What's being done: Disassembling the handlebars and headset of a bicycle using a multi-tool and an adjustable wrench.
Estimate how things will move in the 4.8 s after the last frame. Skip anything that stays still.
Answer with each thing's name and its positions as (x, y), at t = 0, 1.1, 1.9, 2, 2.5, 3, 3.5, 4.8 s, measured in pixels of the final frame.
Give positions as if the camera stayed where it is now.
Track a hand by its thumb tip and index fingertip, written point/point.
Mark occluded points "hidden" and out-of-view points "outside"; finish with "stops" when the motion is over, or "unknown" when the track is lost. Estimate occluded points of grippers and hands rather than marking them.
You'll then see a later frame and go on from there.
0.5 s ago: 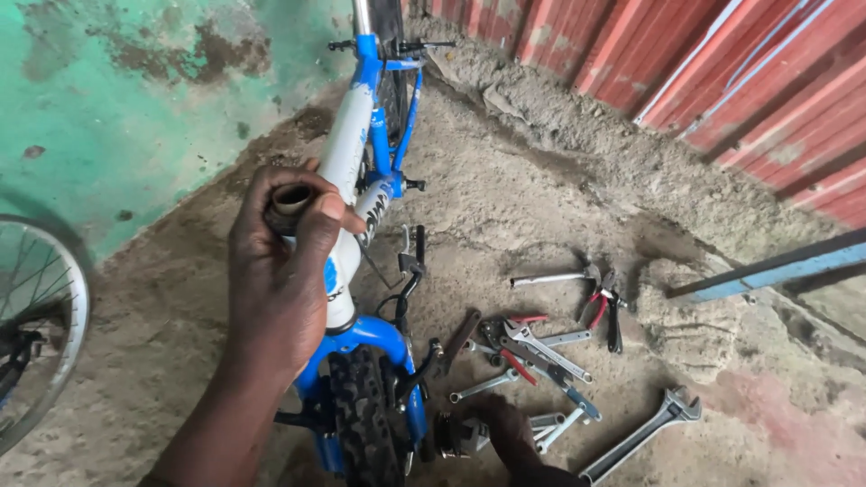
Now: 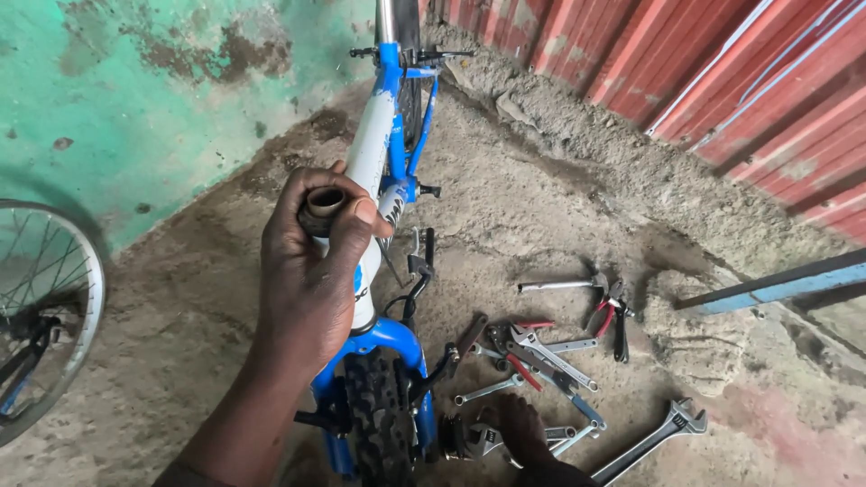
blue and white bicycle: (360, 216) (323, 202) (322, 209) (327, 208) (326, 205) (318, 207) (341, 213) (373, 203)
L-shaped metal wrench: hidden (529, 168) (491, 227) (523, 204) (509, 204) (503, 214) hidden (417, 249)
left hand: (367, 204)/(362, 209) (309, 238)/(366, 222) (311, 240)/(373, 225) (317, 238)/(376, 223) (311, 236)/(373, 208) (300, 240)/(367, 208) (336, 222)/(380, 205) (368, 189)/(388, 174)
right hand: (505, 396)/(506, 379) (553, 251)/(546, 226) (604, 277)/(561, 273) (584, 268)/(549, 246) (573, 255)/(552, 240) (555, 255)/(537, 231) (475, 300)/(480, 291) (402, 311)/(426, 302)

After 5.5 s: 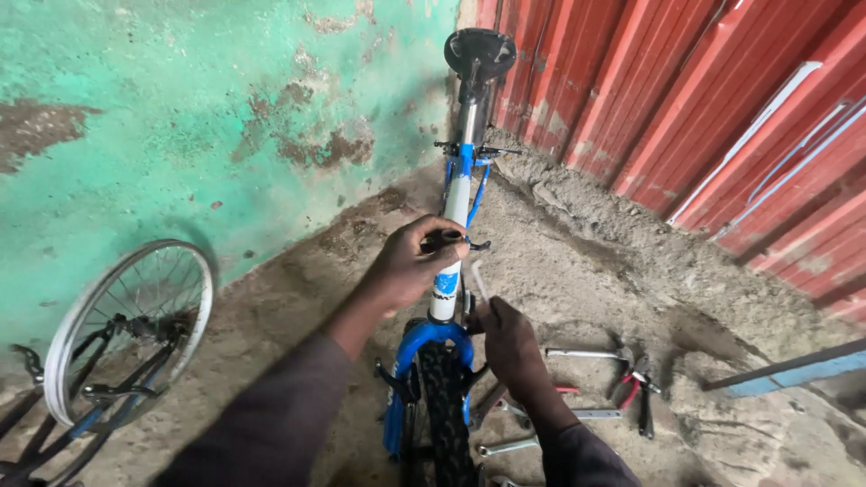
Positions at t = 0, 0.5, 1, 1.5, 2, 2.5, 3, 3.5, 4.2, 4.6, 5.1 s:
blue and white bicycle: (449, 257) (458, 250) (455, 249) (454, 249) (457, 249) (453, 249) (453, 248) (443, 252) (425, 240) (446, 256) (461, 251)
L-shaped metal wrench: (483, 288) (576, 221) (541, 240) (529, 248) (541, 237) (563, 232) (575, 231) (468, 319) (469, 330) (488, 351) (507, 326)
left hand: (464, 255)/(462, 238) (476, 263)/(460, 228) (478, 266)/(456, 230) (482, 268)/(459, 237) (485, 269)/(461, 237) (478, 266)/(455, 236) (474, 264)/(450, 233) (458, 262)/(434, 227) (447, 253)/(441, 246) (465, 254)/(448, 235) (452, 237)/(471, 236)
right hand: (480, 302)/(471, 319) (573, 259)/(565, 249) (553, 265)/(547, 264) (542, 268)/(534, 276) (550, 272)/(546, 262) (556, 275)/(555, 270) (565, 271)/(559, 286) (475, 328)/(455, 355) (462, 335)/(445, 354) (474, 345)/(457, 365) (501, 326)/(468, 351)

